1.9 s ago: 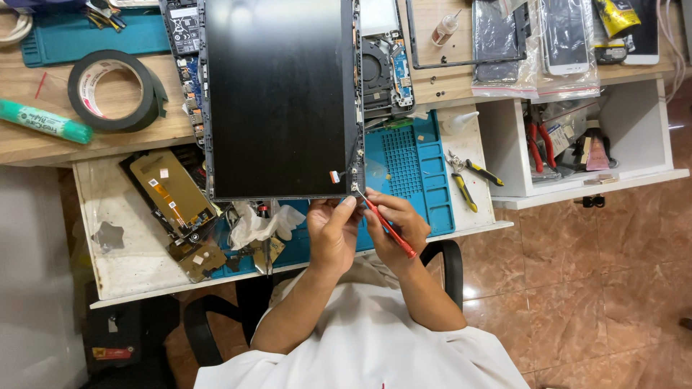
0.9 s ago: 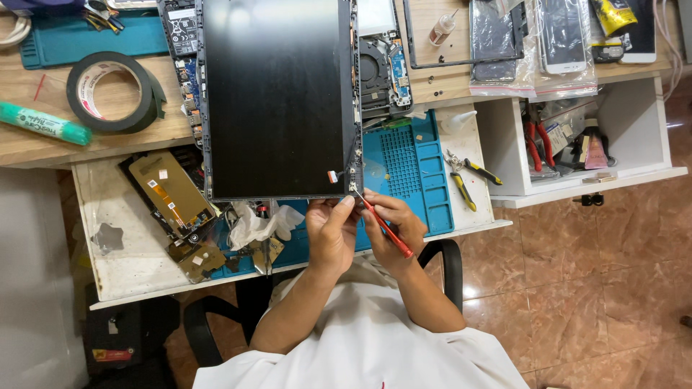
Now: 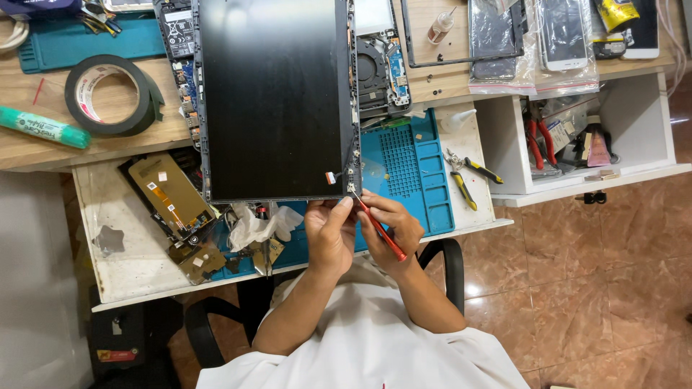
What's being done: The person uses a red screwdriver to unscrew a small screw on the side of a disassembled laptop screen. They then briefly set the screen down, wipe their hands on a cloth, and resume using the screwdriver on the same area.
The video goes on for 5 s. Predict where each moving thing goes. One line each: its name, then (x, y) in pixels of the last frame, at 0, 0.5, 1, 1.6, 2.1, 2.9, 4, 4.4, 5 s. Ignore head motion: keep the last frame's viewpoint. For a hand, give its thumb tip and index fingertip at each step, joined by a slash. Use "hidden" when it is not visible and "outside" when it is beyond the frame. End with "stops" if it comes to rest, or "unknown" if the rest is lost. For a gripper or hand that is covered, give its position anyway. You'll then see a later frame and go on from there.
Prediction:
red screwdriver: (381, 229) (381, 231) (381, 231) (384, 230) (386, 230) (399, 201) (388, 229) (376, 237) (372, 239)
right hand: (356, 212)/(367, 212) (357, 214)/(367, 213) (358, 215)/(369, 214) (363, 214)/(373, 213) (362, 217)/(372, 216) (372, 203)/(376, 199) (363, 211)/(374, 214) (353, 216)/(365, 217) (350, 215)/(358, 218)

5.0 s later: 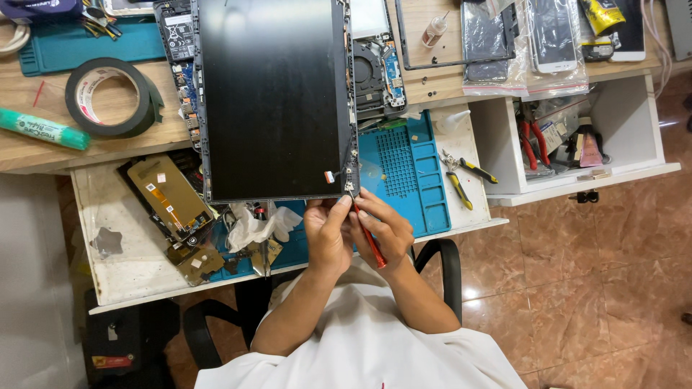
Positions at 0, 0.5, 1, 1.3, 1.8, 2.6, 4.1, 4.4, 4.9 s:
red screwdriver: (370, 237) (373, 235) (372, 235) (373, 234) (387, 223) (394, 204) (396, 200) (393, 200) (390, 206)
right hand: (349, 213)/(356, 216) (351, 213)/(361, 214) (349, 212)/(359, 213) (350, 212)/(359, 213) (361, 213)/(372, 211) (369, 199)/(377, 198) (373, 200)/(384, 193) (369, 201)/(381, 194) (365, 202)/(371, 197)

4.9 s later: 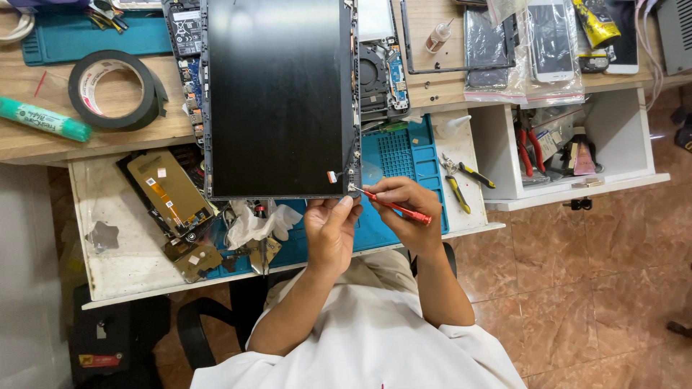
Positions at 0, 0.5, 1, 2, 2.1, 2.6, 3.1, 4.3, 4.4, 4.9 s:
right hand: (369, 202)/(375, 197) (373, 202)/(378, 198) (370, 204)/(374, 201) (377, 195)/(386, 189) (376, 198)/(386, 190) (368, 207)/(373, 206) stops

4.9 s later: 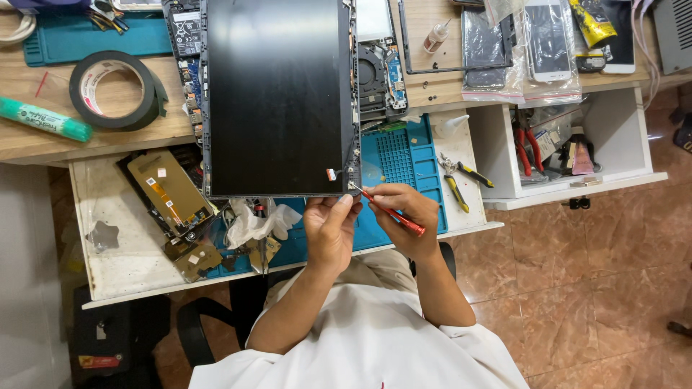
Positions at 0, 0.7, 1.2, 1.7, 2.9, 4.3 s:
right hand: (369, 202)/(371, 202) (372, 204)/(371, 203) (371, 202)/(375, 200) (366, 207)/(370, 205) (376, 197)/(384, 198) (382, 197)/(389, 196)

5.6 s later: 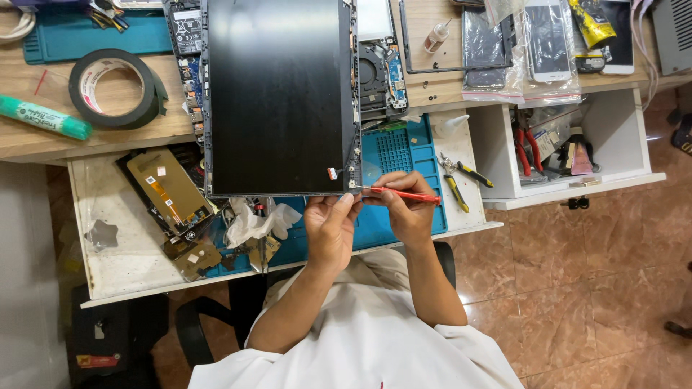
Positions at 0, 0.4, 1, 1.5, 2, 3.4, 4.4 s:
red screwdriver: (400, 194) (401, 195) (393, 210) (394, 202) (391, 203) (390, 199) (387, 213)
right hand: (384, 191)/(390, 189) (383, 190)/(389, 192) (374, 200)/(384, 197) (371, 197)/(380, 191) (370, 197)/(373, 194) (370, 193)/(367, 188) (368, 203)/(376, 198)

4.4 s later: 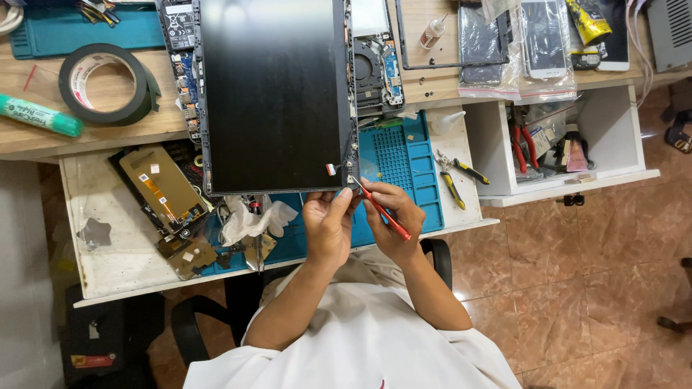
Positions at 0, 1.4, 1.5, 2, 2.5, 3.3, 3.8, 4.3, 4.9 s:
red screwdriver: (383, 211) (374, 224) (372, 224) (369, 226) (366, 226) (365, 227) (366, 228) (382, 216) (380, 218)
right hand: (364, 201)/(372, 196) (358, 208)/(363, 205) (357, 208)/(361, 206) (354, 206)/(360, 204) (352, 208)/(357, 205) (352, 210)/(357, 207) (352, 211)/(357, 208) (364, 202)/(369, 199) (361, 201)/(365, 198)

